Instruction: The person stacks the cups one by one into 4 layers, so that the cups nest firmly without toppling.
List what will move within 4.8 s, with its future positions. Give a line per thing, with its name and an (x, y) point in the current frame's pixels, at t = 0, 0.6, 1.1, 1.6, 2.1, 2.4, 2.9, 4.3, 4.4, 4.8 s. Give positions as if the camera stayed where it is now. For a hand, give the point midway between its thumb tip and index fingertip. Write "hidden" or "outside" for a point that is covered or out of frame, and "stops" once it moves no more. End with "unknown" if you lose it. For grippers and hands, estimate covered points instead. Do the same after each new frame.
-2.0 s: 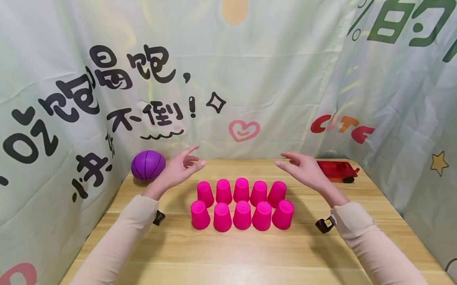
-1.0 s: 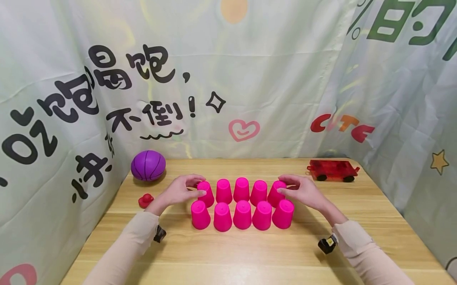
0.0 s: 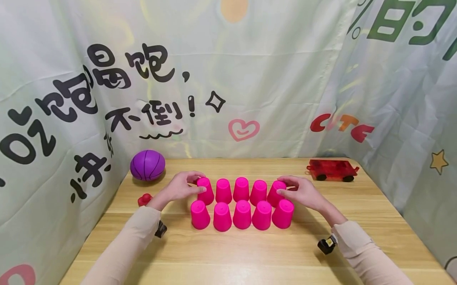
pink plastic cup: (205, 190) (207, 170) (211, 164) (217, 161) (220, 163) stops
pink plastic cup: (276, 192) (277, 193) (277, 193) (277, 193) (277, 193) (276, 193) (277, 194) (254, 159) (252, 158) (244, 158)
left hand: (209, 184) (211, 164) (216, 157) (222, 154) (225, 157) (226, 158) (226, 159) (211, 176) (209, 179) (201, 194)
right hand: (283, 186) (283, 186) (282, 187) (283, 187) (283, 187) (283, 188) (283, 188) (259, 152) (256, 151) (247, 150)

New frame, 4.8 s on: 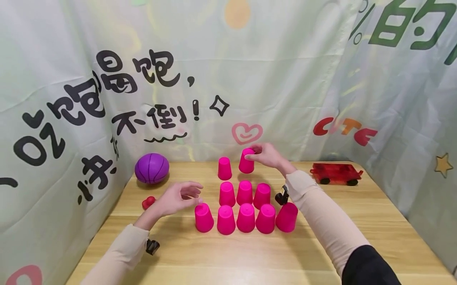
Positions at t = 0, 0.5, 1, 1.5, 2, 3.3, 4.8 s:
pink plastic cup: (247, 161) (242, 164) (240, 168) stops
pink plastic cup: (204, 218) (204, 217) (203, 217) (204, 217) (204, 217) (204, 179) (209, 169)
left hand: (205, 196) (205, 210) (207, 214) (207, 215) (208, 216) (209, 176) (213, 166)
right hand: (250, 153) (244, 157) (241, 162) (241, 163) (244, 160) (281, 177) (290, 218)

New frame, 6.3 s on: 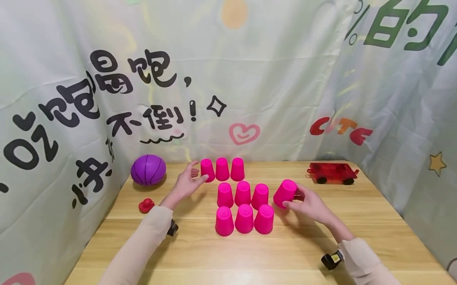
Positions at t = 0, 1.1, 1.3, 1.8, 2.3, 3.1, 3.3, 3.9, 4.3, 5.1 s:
pink plastic cup: (285, 193) (268, 169) (265, 167) (258, 166) (255, 168) stops
pink plastic cup: (224, 221) (224, 221) (224, 221) (224, 221) (225, 221) (226, 221) (226, 221) (226, 221) (225, 221) (211, 196)
left hand: (205, 169) (217, 198) (218, 203) (223, 212) (227, 218) (231, 220) (232, 220) (232, 221) (230, 220) (217, 195)
right hand: (289, 196) (271, 171) (268, 170) (261, 169) (258, 169) (256, 171) (256, 171) (257, 171) (256, 170) (271, 170)

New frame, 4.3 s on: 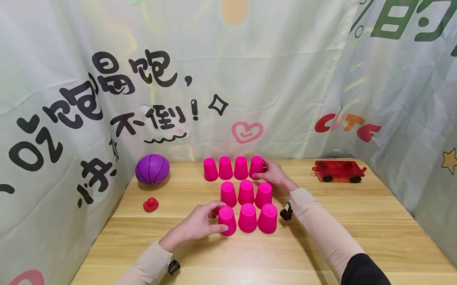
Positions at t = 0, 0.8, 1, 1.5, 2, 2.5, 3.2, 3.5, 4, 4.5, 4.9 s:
pink plastic cup: (227, 221) (213, 196) (210, 186) (207, 164) (209, 152) (213, 151) stops
pink plastic cup: (264, 194) (264, 194) (264, 194) (264, 194) (263, 194) (264, 194) (264, 190) (261, 175) (256, 154) (253, 152) (251, 151)
left hand: (232, 219) (219, 195) (217, 183) (212, 161) (213, 149) (217, 148) (218, 148) (217, 148) (212, 154) (218, 174) (226, 188)
right hand: (259, 168) (274, 169) (274, 176) (269, 186) (267, 190) (267, 190) (267, 184) (265, 170) (259, 149) (256, 145) (254, 144)

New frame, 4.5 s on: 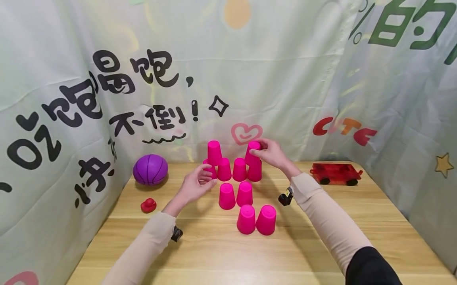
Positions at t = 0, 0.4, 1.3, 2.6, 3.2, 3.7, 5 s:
pink plastic cup: (226, 196) (226, 196) (228, 195) (231, 155) (233, 152) stops
pink plastic cup: (266, 220) (266, 220) (266, 220) (266, 220) (266, 220) (267, 221) (270, 186)
left hand: (218, 175) (225, 189) (232, 192) (237, 153) (237, 149) (238, 147) (235, 141)
right hand: (255, 147) (253, 145) (254, 144) (267, 197) (268, 208) (270, 215) (275, 185)

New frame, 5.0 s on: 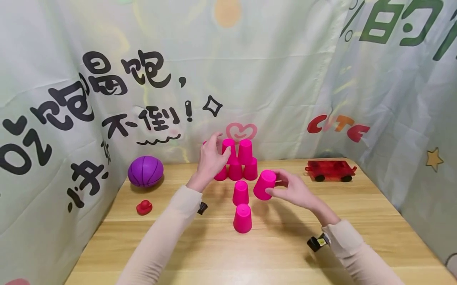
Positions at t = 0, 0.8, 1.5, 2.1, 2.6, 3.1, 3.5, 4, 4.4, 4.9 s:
pink plastic cup: (265, 184) (250, 141) (241, 133) stops
pink plastic cup: (243, 219) (243, 219) (243, 219) (242, 219) (242, 219) (242, 219) (231, 206) (218, 166) (216, 146) (216, 135)
left hand: (230, 141) (231, 183) (242, 209) (247, 216) (249, 218) (247, 218) (237, 204) (222, 164) (221, 144) (220, 132)
right hand: (270, 184) (255, 140) (245, 131) (243, 130) (243, 131) (243, 130) (251, 132) (258, 154) (250, 177) (244, 191)

